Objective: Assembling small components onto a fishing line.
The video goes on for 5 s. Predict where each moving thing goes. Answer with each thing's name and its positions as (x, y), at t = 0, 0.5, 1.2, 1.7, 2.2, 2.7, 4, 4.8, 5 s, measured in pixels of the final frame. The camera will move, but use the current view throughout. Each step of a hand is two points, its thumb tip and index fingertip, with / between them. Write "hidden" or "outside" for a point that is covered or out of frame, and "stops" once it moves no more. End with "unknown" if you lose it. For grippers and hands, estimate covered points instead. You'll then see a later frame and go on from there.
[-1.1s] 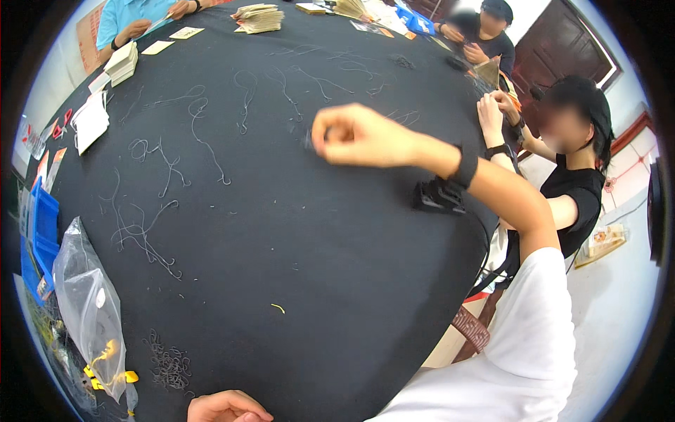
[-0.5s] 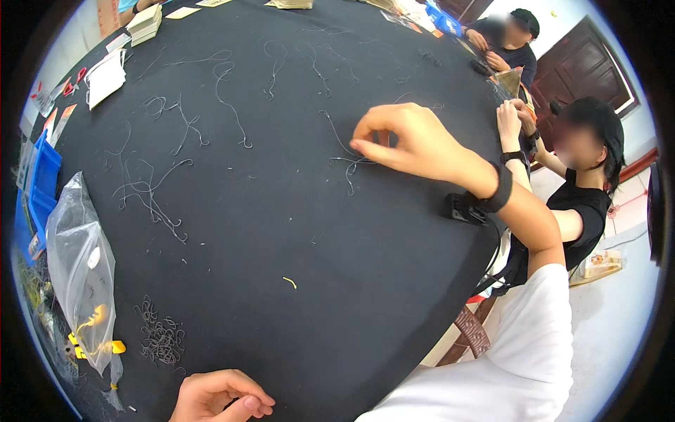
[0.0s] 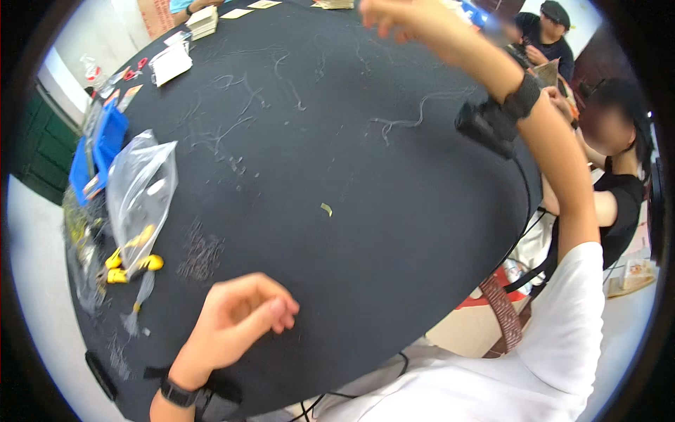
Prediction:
thin gray fishing line: hidden hidden (262, 238) (272, 289) (272, 289) (278, 291) (263, 266) (271, 269) (270, 272)
small metal fishing hook: hidden hidden hidden hidden hidden hidden hidden (225, 251) (243, 251)
left hand: (286, 302)/(295, 308) (150, 262)/(184, 195) (257, 263)/(277, 252) (238, 254)/(244, 230) (246, 258)/(250, 230) (264, 269)/(267, 252) (199, 281)/(192, 273) (223, 267)/(216, 259) (244, 264)/(242, 258)
right hand: (369, 16)/(371, 23) (177, 267)/(138, 252) (277, 239)/(272, 236) (276, 239)/(265, 230) (275, 256)/(272, 244) (280, 264)/(277, 256) (290, 223)/(275, 221) (287, 238)/(271, 236) (278, 246)/(264, 236)

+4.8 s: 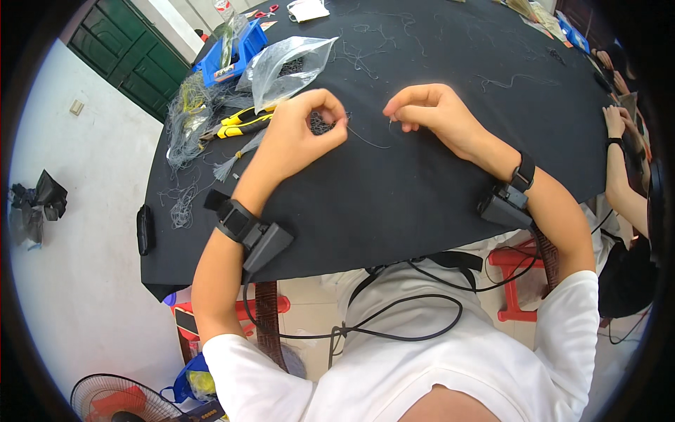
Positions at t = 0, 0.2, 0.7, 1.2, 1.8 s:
small metal fishing hook: (347, 118) (365, 116) (376, 123) (381, 115) (383, 119)
left hand: (340, 130)/(337, 124) (362, 125)/(361, 123) (372, 131)/(372, 130) (379, 122)/(380, 115) (374, 125)/(376, 115)
right hand: (400, 116)/(388, 114) (394, 115)/(383, 111) (390, 125)/(380, 123) stops

